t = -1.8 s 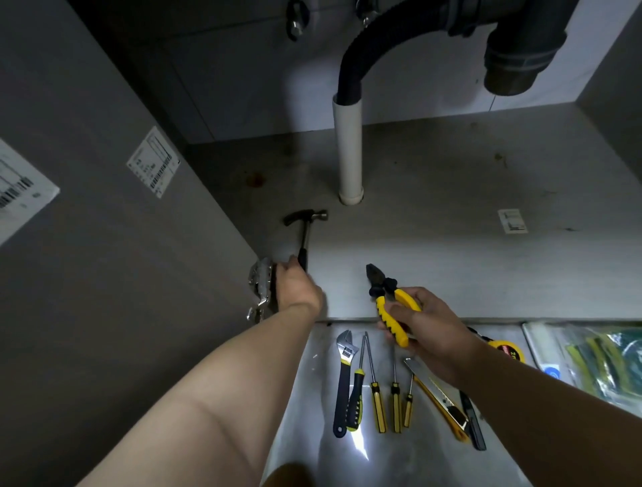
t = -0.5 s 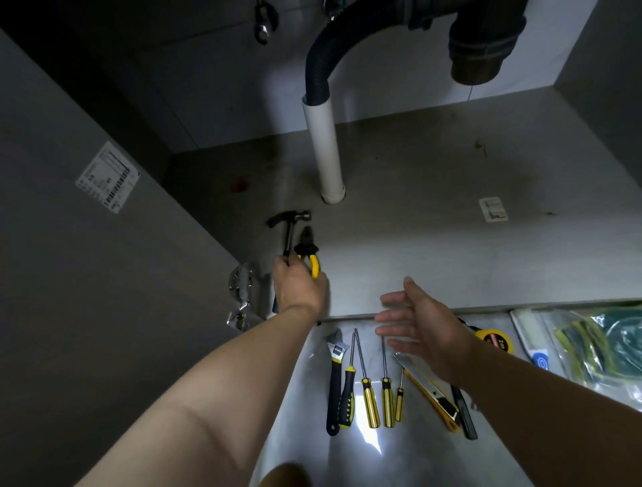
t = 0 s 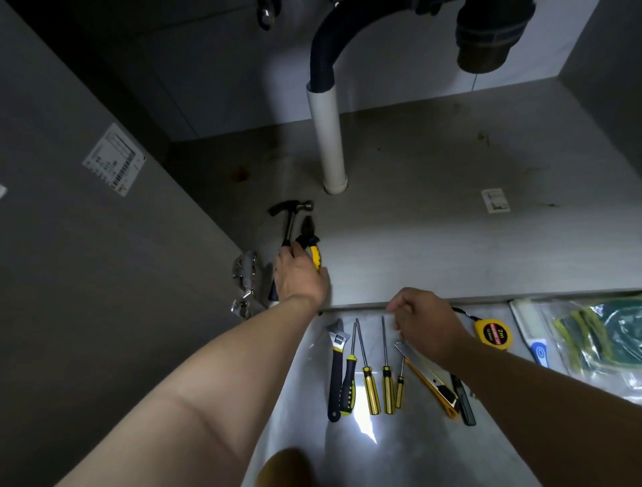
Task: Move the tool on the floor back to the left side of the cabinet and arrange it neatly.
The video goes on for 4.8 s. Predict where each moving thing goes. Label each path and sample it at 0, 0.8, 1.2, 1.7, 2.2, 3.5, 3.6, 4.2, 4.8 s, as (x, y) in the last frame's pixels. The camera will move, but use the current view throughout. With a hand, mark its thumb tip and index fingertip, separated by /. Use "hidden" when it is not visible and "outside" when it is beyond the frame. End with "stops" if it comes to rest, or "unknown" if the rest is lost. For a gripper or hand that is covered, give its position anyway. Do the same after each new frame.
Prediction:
adjustable wrench: (336, 369) (336, 366) (329, 367) (374, 376) (398, 369) (340, 251) (335, 250) (326, 249) (326, 247)
screwdriver with thick black and yellow grip: (350, 376) (350, 376) (350, 376) (350, 376) (351, 381) (287, 290) (289, 291) (296, 288) (313, 266)
left hand: (321, 264)/(295, 245) (341, 374)/(331, 367) (333, 374)/(331, 371) (372, 388)/(375, 378) (349, 346)/(351, 367) (299, 298)/(302, 292) (301, 300)/(304, 292) (309, 292)/(310, 284) (327, 276)/(319, 269)
right hand: (400, 307)/(390, 314) (394, 362)/(393, 368) (406, 349)/(409, 359) (359, 387)/(374, 394) (402, 383)/(393, 380) (345, 275)/(341, 264) (337, 274)/(334, 262) (328, 274)/(331, 253) (317, 298)/(321, 283)

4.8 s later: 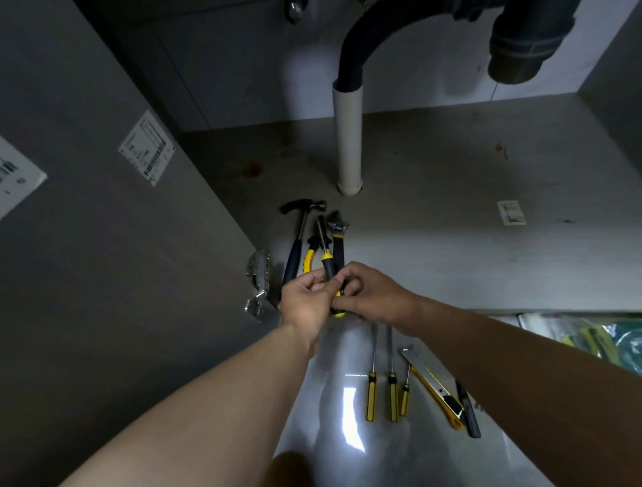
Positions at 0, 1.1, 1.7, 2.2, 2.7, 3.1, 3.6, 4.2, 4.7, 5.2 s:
screwdriver with thick black and yellow grip: (330, 269) (358, 258) (366, 255) stops
long yellow screwdriver: (372, 378) (372, 378) (373, 377) (366, 379) (394, 373) (394, 254) (387, 255) (385, 256) (373, 256) (368, 253)
long yellow screwdriver: (392, 378) (392, 378) (392, 378) (392, 379) (430, 390) (434, 266) (404, 259) (399, 254) (384, 255) (385, 255)
left hand: (343, 279)/(334, 272) (312, 295)/(329, 262) (377, 389)/(366, 384) (375, 405)/(362, 398) (383, 407)/(392, 393) (402, 270)/(389, 278) (388, 269)/(375, 256) (355, 284)/(359, 268) (363, 290)/(371, 255) (370, 285)/(369, 257)
right hand: (332, 301)/(335, 286) (350, 274)/(369, 267) (415, 388)/(420, 394) (392, 398)/(398, 386) (440, 409)/(445, 412) (428, 282)/(436, 290) (405, 276)/(417, 275) (405, 292)/(386, 262) (391, 289)/(373, 261) (398, 285)/(383, 269)

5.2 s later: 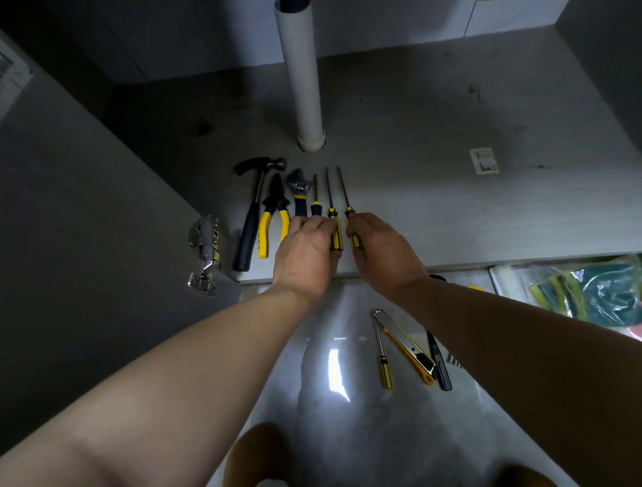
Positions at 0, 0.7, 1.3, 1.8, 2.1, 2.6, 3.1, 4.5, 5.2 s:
small yellow screwdriver: (384, 360) (385, 366) (378, 327) (374, 213) (376, 208) (363, 213) (363, 218) stops
yellow utility knife: (405, 347) (403, 341) (413, 349) (431, 279) (424, 244) (416, 207) (391, 211) (394, 215) (394, 215)
hex key set in orange holder: (452, 359) (452, 359) (452, 359) (452, 359) (452, 359) (452, 359) (452, 359) (452, 359) (463, 349)
left hand: (336, 247)/(334, 217) (389, 391)/(401, 361) (371, 356)/(375, 352) (390, 249)/(389, 230) (383, 234)/(387, 221) (360, 240)/(370, 220) (343, 251)/(360, 211) (338, 245)/(352, 218) (425, 376)/(453, 349)
right hand: (365, 246)/(349, 230) (412, 354)/(417, 325) (423, 372)/(429, 369) (425, 296)/(434, 295) (415, 263)/(425, 263) (425, 226)/(423, 202) (385, 239)/(401, 195) (373, 243)/(366, 218) (467, 358)/(452, 320)

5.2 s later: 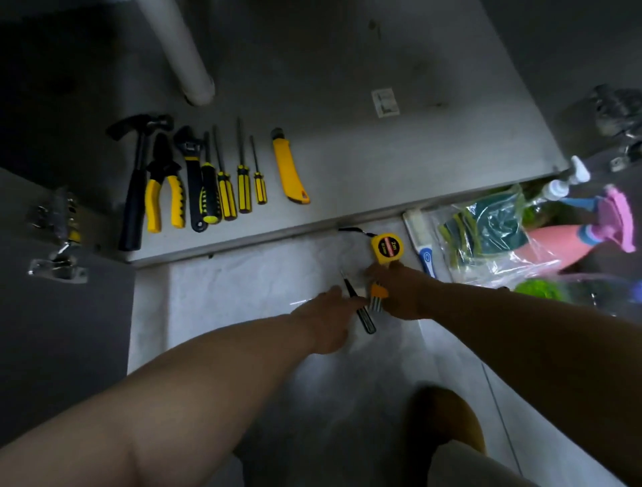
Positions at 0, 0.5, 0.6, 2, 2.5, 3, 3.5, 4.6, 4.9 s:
yellow utility knife: (289, 169) (289, 169) (289, 169) (289, 169) (289, 169) (283, 162) (271, 166) (277, 169) (277, 169)
black tester pen: (360, 307) (340, 289) (335, 296) (218, 152) (235, 127) (312, 159) (300, 162) stops
hex key set in orange holder: (378, 294) (383, 302) (383, 306) (257, 103) stops
yellow tape measure: (387, 248) (387, 248) (387, 248) (387, 248) (387, 248) (387, 248) hidden (395, 239) (384, 266)
blue and white brush: (422, 246) (422, 246) (422, 246) (422, 246) (422, 246) hidden hidden (430, 246) (427, 266)
left hand: (344, 325)/(370, 296) (332, 317)/(337, 312) (333, 315)/(338, 307) (231, 149)/(223, 135) (249, 136)/(245, 119) (299, 204)/(294, 157) (277, 196)/(278, 157) (375, 277)/(408, 247) (366, 296)/(400, 265)
right hand: (381, 302)/(368, 269) (388, 301)/(382, 285) (390, 305)/(388, 297) (267, 104)/(264, 103) (249, 158)/(255, 147) (314, 177)/(326, 171) (299, 180)/(313, 173) (437, 274)/(440, 265) (425, 302)/(430, 291)

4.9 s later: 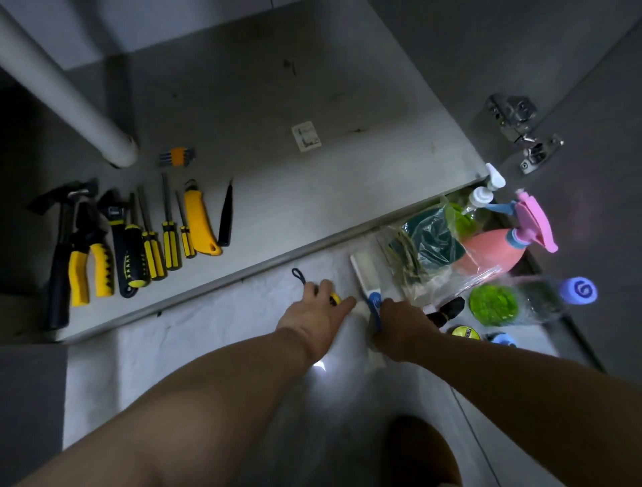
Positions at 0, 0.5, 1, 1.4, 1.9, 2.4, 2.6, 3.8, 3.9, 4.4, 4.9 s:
yellow tape measure: (330, 298) (244, 277) (167, 200) (165, 193) (157, 187) (211, 141) (221, 147) stops
blue and white brush: (372, 292) (365, 262) (294, 176) (289, 159) (299, 177) (303, 173) (305, 174) (257, 186) (259, 193) stops
left hand: (319, 331)/(350, 293) (248, 309)/(257, 256) (192, 211)/(158, 188) (184, 203)/(155, 173) (175, 198)/(147, 170) (224, 159)/(207, 133) (221, 166)/(216, 140) (285, 246)/(296, 227) (315, 262)/(329, 247) (431, 394)/(469, 352) (418, 379)/(454, 343)
right hand: (379, 327)/(385, 314) (383, 313)/(394, 310) (300, 220)/(318, 206) (297, 198)/(302, 175) (237, 240)/(210, 210) (301, 203)/(312, 174) (307, 208)/(315, 190) (361, 213)/(368, 213) (398, 236)/(402, 238) (476, 383)/(471, 346) (470, 366)/(460, 336)

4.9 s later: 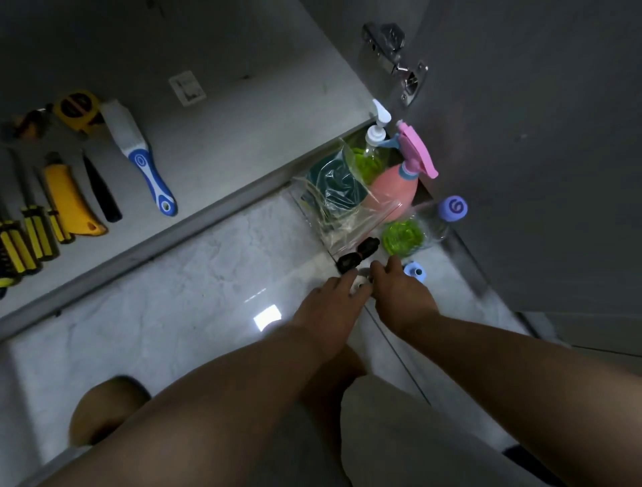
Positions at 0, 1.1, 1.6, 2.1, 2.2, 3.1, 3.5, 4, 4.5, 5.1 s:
blue and white brush: (139, 158) (139, 158) (139, 158) (139, 158) (139, 158) (108, 122) (208, 112) (152, 96) stops
small white plastic fitting: (359, 285) (191, 220) (50, 194) (52, 181) (63, 182) (76, 183) (88, 182) (86, 185) (86, 185) (129, 176)
small blue plastic fitting: (413, 272) (310, 248) (167, 130) (162, 121) (173, 130) (165, 148) (161, 156) (135, 129) (99, 107) (99, 107)
left hand: (341, 317)/(369, 278) (200, 236)/(202, 215) (69, 202)/(55, 180) (80, 185)/(45, 157) (88, 189)/(61, 163) (90, 188)/(76, 165) (103, 190)/(92, 164) (94, 198)/(91, 170) (92, 192)/(84, 173) (125, 211)/(130, 160)
right hand: (386, 296)/(376, 272) (305, 266)/(299, 239) (163, 128)/(173, 128) (160, 130)/(167, 106) (173, 139)/(180, 120) (145, 136)/(157, 139) (232, 134)/(252, 135) (143, 142)/(140, 124) (75, 162)/(91, 153) (141, 158)/(137, 134)

